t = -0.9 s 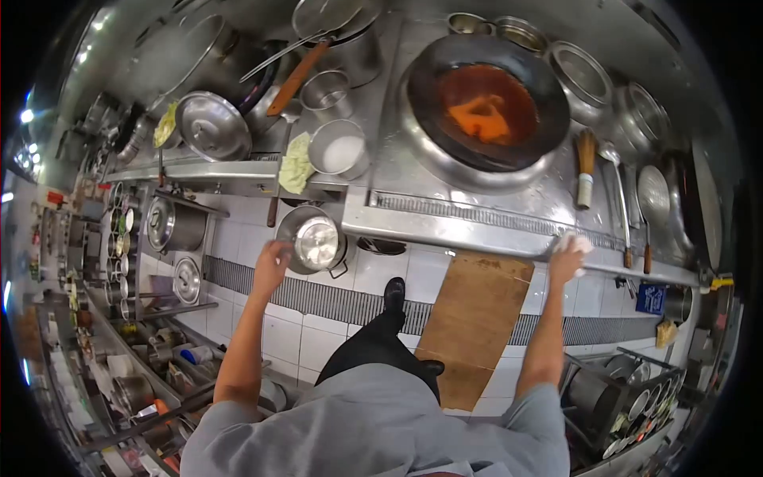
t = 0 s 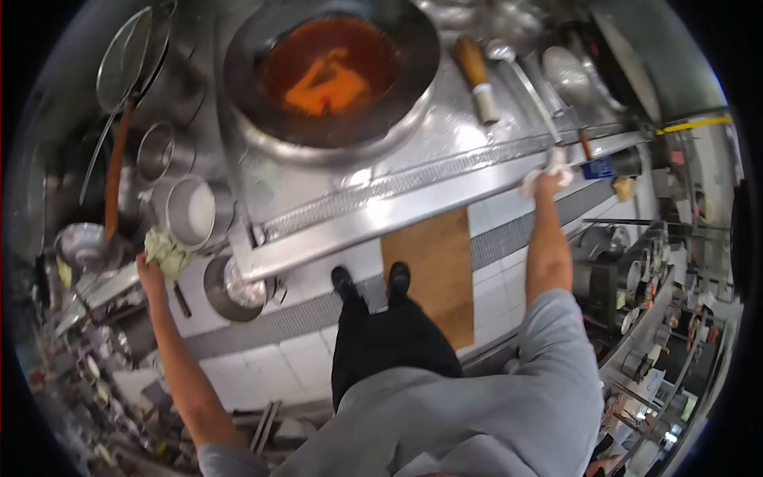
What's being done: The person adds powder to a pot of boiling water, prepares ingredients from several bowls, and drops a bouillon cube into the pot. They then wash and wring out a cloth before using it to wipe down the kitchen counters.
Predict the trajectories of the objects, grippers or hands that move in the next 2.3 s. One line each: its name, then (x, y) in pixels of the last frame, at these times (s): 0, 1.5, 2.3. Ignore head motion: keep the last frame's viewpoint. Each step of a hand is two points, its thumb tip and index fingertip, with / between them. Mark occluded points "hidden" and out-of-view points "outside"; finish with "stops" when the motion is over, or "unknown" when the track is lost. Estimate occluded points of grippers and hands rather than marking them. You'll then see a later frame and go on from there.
pale green cloth: (167, 254) (362, 322) (462, 356)
white cloth: (548, 174) (570, 159) (645, 254)
left hand: (151, 260)/(150, 255) (316, 341)/(312, 337) (401, 317)/(391, 297)
right hand: (542, 171)/(556, 168) (558, 151)/(574, 147) (492, 370)/(495, 353)

